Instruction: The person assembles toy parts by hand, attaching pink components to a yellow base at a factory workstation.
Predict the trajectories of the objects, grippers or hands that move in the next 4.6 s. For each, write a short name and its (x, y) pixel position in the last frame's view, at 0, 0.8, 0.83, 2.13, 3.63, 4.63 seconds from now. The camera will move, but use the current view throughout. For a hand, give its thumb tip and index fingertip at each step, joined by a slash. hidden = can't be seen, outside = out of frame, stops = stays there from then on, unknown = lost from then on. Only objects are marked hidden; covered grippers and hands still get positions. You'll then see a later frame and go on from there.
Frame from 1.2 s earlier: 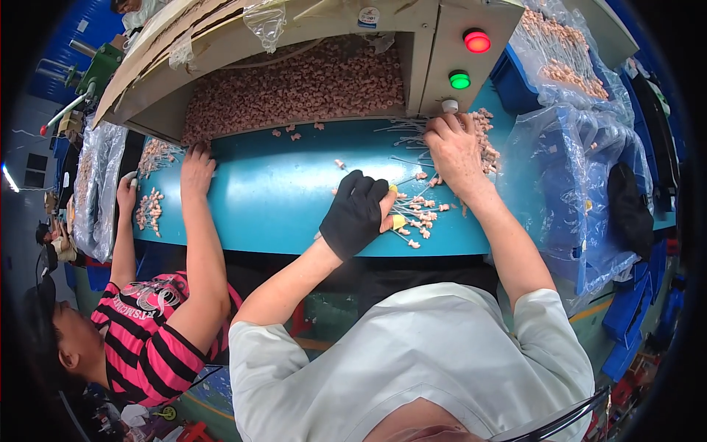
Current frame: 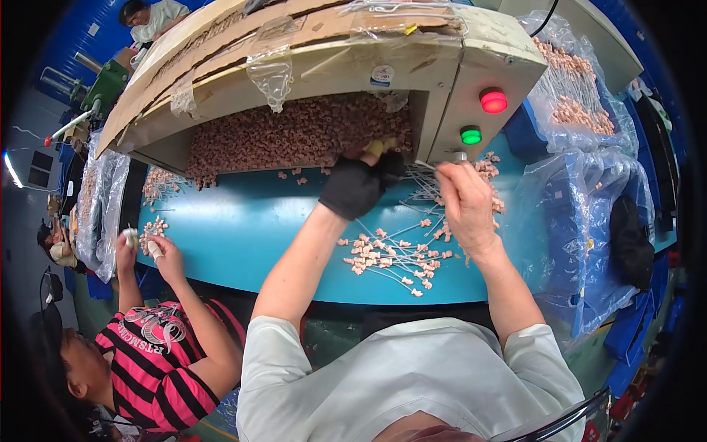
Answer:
thin gray stick with pink ends: (429, 167) (406, 171) (407, 173) (404, 173) (401, 230) (401, 230)
left hand: (388, 158)/(389, 147) (387, 167)/(395, 167) (391, 169)/(398, 168) (393, 178)/(401, 168) (383, 198)/(389, 199) (367, 121)/(365, 116)
right hand: (442, 178)/(441, 170) (422, 185)/(418, 177) (422, 185)/(418, 176) (408, 183)/(406, 174) (427, 203)/(427, 198) (435, 192)/(432, 180)

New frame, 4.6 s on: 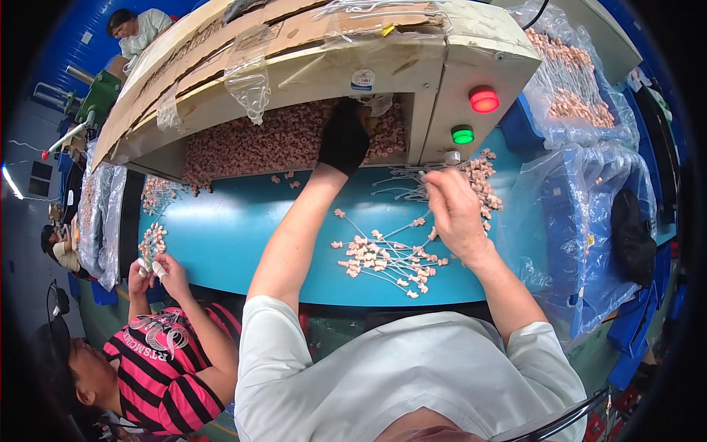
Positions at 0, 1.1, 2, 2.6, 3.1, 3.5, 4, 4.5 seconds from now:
thin gray stick with pink ends: (424, 179) (420, 171) (401, 195) hidden hidden hidden hidden hidden
thin gray stick with pink ends: hidden hidden hidden hidden hidden (446, 169) (401, 175) (398, 179)
left hand: (363, 119)/(361, 115) (380, 156)/(384, 142) (388, 188)/(389, 191) (350, 226)/(351, 228) (360, 129)/(360, 122) (354, 130)/(356, 119) (377, 168)/(388, 157) (376, 170)/(384, 173)
right hand: (432, 192)/(428, 180) (430, 181)/(427, 172) (417, 208)/(411, 196) (434, 206)/(431, 198) (458, 190)/(462, 187) (454, 183)/(452, 175) (412, 187)/(410, 177) (416, 191)/(410, 179)

